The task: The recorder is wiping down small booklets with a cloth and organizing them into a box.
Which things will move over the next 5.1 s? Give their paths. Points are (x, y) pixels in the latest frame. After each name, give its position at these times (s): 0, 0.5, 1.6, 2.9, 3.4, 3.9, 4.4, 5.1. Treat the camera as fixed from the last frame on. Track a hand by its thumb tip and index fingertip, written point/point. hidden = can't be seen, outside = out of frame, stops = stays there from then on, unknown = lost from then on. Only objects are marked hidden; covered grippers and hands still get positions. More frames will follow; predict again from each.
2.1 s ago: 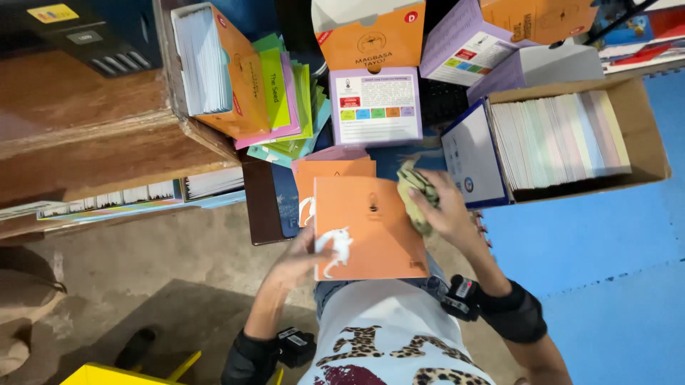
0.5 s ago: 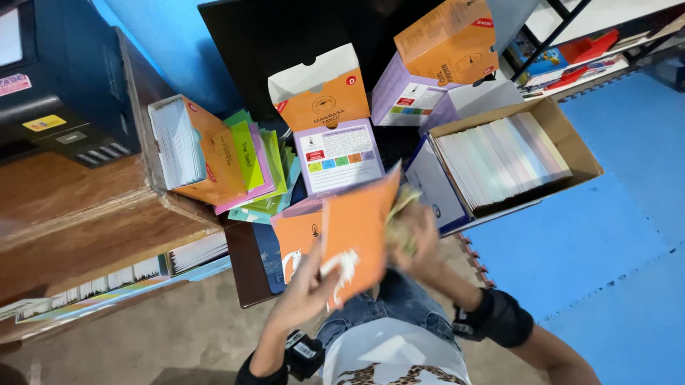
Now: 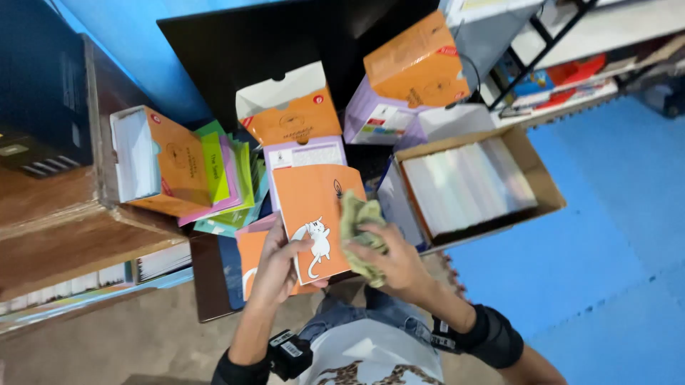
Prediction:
light green cloth: (362, 235) (488, 197) (477, 179) (446, 209) (442, 207) (441, 203) (470, 195) (430, 206)
orange cat booklet: (320, 221) (411, 187) (462, 135) (374, 182) hidden hidden hidden hidden
left hand: (310, 242)/(304, 202) (366, 215)/(363, 186) (448, 189)/(447, 144) (394, 223)/(375, 186) (395, 239)/(382, 192) (390, 232)/(390, 184) (410, 220)/(405, 183) (398, 209)/(386, 192)
right hand: (363, 273)/(348, 245) (462, 204)/(462, 177) (462, 204)/(464, 182) (438, 212)/(438, 197) (435, 213)/(435, 198) (436, 209)/(435, 195) (491, 186)/(494, 172) (447, 194)/(430, 182)

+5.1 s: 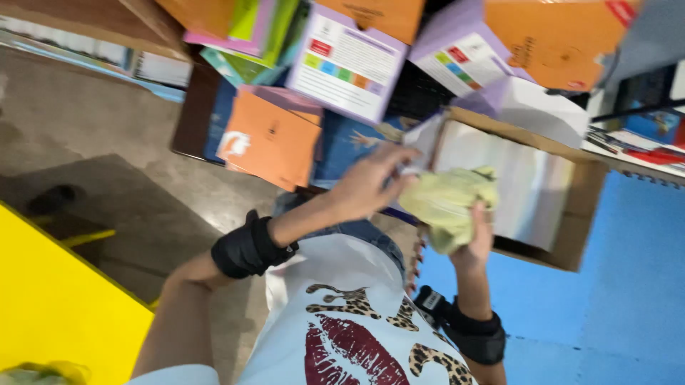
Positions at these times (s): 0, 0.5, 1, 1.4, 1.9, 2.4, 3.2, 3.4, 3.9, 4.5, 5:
light green cloth: (447, 203) (354, 160) (345, 160) (285, 100) (247, 88) (267, 105) (287, 137) (271, 114) (267, 101) (313, 134) (274, 73)
orange cat booklet: (269, 142) (286, 137) (275, 134) (253, 104) (171, 91) (156, 107) (187, 99) (189, 109) (180, 116) (204, 70) (204, 85)
left hand: (413, 182)/(416, 157) (247, 134)/(244, 126) (259, 134)/(271, 109) (253, 106)/(272, 80) (187, 98)/(213, 65) (186, 111)/(216, 81) (163, 95)/(201, 65) (197, 120)/(226, 94) (183, 104)/(226, 80) (167, 60)/outside (197, 120)/(216, 84)
right hand: (475, 206)/(469, 180) (389, 163)/(375, 136) (355, 154)/(368, 142) (270, 107)/(295, 77) (220, 91)/(246, 59) (248, 96)/(273, 76) (270, 136)/(277, 118) (253, 109)/(268, 90) (236, 105)/(260, 72) (287, 122)/(317, 100) (237, 72)/(269, 47)

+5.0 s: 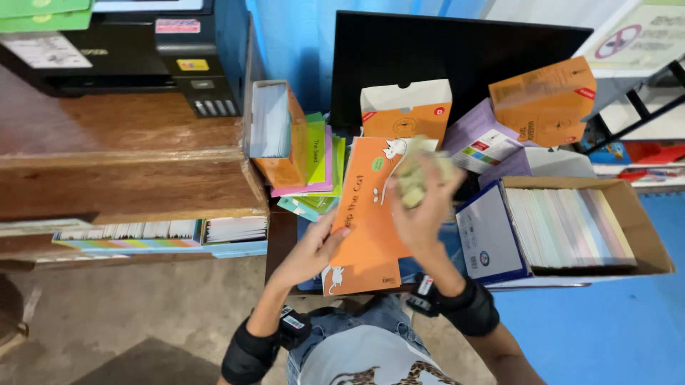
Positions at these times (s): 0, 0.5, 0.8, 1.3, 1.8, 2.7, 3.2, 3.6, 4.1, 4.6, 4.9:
light green cloth: (420, 174) (415, 185) (398, 219) (533, 184) (499, 222) (496, 215) (498, 215) (497, 215) (496, 212) (547, 203) (538, 210)
orange cat booklet: (378, 198) (393, 211) (438, 163) (579, 156) (606, 156) (503, 191) (462, 199) (456, 200) (449, 199) (506, 216) hidden
orange cat booklet: (362, 272) (362, 272) (362, 272) (362, 272) (362, 272) (362, 272) (362, 272) (362, 272) (362, 272) (362, 272) (352, 247)
left hand: (348, 232)/(353, 202) (352, 252)/(354, 225) (377, 215)/(383, 197) (463, 203)/(468, 180) (508, 191)/(501, 178) (477, 220)/(453, 201) (454, 228)/(433, 211) (454, 226)/(438, 217) (451, 222)/(430, 214) (430, 196)/(423, 180) (336, 249)/(316, 235)
right hand: (388, 184)/(414, 161) (393, 193)/(407, 175) (388, 238)/(390, 210) (521, 198)/(523, 165) (514, 229)/(489, 218) (499, 225)/(483, 211) (503, 224)/(471, 210) (499, 227)/(475, 213) (498, 221)/(476, 206) (544, 217)/(543, 181) (533, 220)/(533, 190)

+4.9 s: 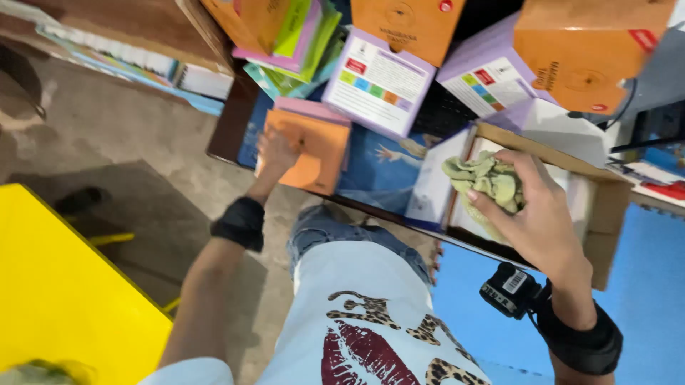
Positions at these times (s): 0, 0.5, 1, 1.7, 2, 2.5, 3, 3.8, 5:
light green cloth: (485, 186) (355, 145) (285, 126) (374, 124) (300, 112) (305, 97) (397, 166) (312, 157) (519, 222)
orange cat booklet: (304, 152) (292, 144) (311, 88) (292, 93) (330, 89) (329, 96) (309, 100) (369, 79) (552, 183)
left hand: (298, 149)/(282, 126) (265, 149)/(266, 130) (287, 124)/(299, 97) (259, 118)/(276, 92) (280, 126)/(297, 107) (285, 124)/(301, 96) (277, 109)/(283, 66) (298, 125)/(315, 90) (458, 193)/(481, 147)
right hand: (470, 195)/(496, 158) (351, 140)/(367, 118) (280, 150)/(280, 116) (349, 146)/(355, 113) (295, 143)/(291, 102) (262, 138)/(269, 80) (363, 152)/(387, 141) (305, 175)/(302, 145) (486, 250)/(510, 220)

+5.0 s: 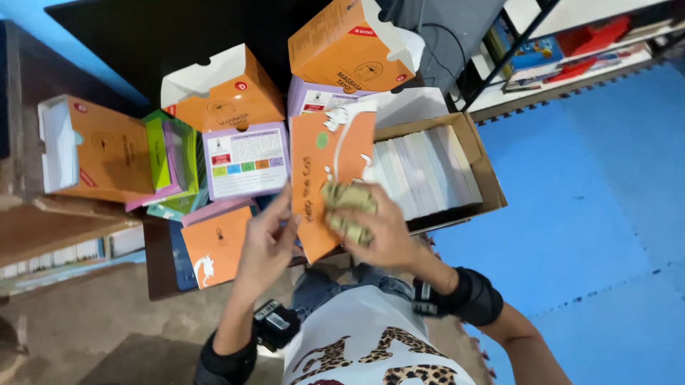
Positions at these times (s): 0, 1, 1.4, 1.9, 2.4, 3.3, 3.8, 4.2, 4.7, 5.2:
light green cloth: (349, 210) (354, 217) (360, 218) (361, 216) (364, 216) (367, 217) (429, 176) (406, 200) (268, 227) (244, 228)
orange cat booklet: (217, 247) (217, 247) (217, 247) (217, 247) (217, 247) (217, 247) (217, 247) (235, 238) (245, 232) (190, 241)
left hand: (297, 217)/(290, 177) (340, 210)/(310, 175) (347, 203)/(325, 176) (352, 203)/(334, 192) (352, 197)/(334, 188) (357, 199)/(344, 195) (313, 185)/(307, 161) (239, 230)/(203, 221) (228, 250)/(211, 245) (181, 255)/(180, 244)
right hand: (346, 244)/(336, 215) (353, 228)/(354, 207) (353, 227)/(355, 207) (359, 228)/(364, 207) (356, 225)/(364, 200) (356, 225)/(362, 204) (431, 175)/(438, 154) (407, 203)/(411, 177) (271, 234)/(262, 210) (239, 237)/(252, 195)

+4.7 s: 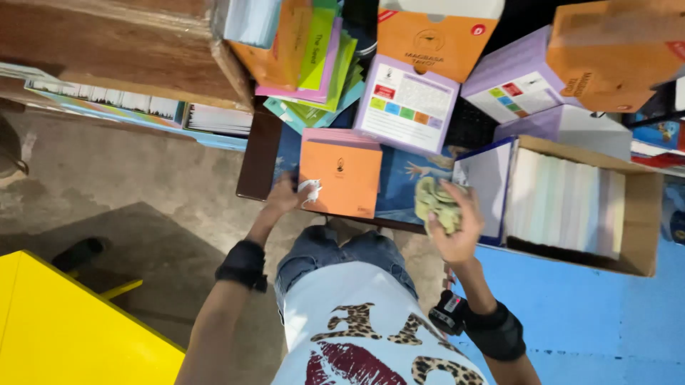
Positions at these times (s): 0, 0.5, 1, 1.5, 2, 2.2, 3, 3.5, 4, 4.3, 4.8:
light green cloth: (438, 204) (401, 190) (348, 190) (353, 198) (344, 204) (417, 176) (428, 193) (443, 156) (431, 157) (366, 214) (469, 219)
orange cat booklet: (339, 180) (314, 170) (352, 153) (377, 163) (381, 173) (351, 189) (345, 164) (378, 183) (370, 198) (377, 165) (490, 193)
left hand: (312, 189)/(293, 175) (290, 179)/(291, 166) (300, 174)/(301, 154) (316, 187)/(318, 163) (315, 202)/(322, 181) (306, 206)/(312, 187) (296, 169)/(275, 121) (337, 209)/(351, 174) (326, 220)/(337, 186) (326, 206)/(336, 173) (420, 226)/(437, 191)
right hand: (433, 212)/(444, 185) (392, 197)/(426, 161) (339, 204)/(336, 188) (332, 208)/(335, 191) (327, 214)/(330, 198) (381, 179)/(397, 167) (393, 196)/(416, 182) (406, 169)/(439, 142) (407, 177)/(423, 149) (362, 234)/(359, 207) (439, 234)/(463, 212)

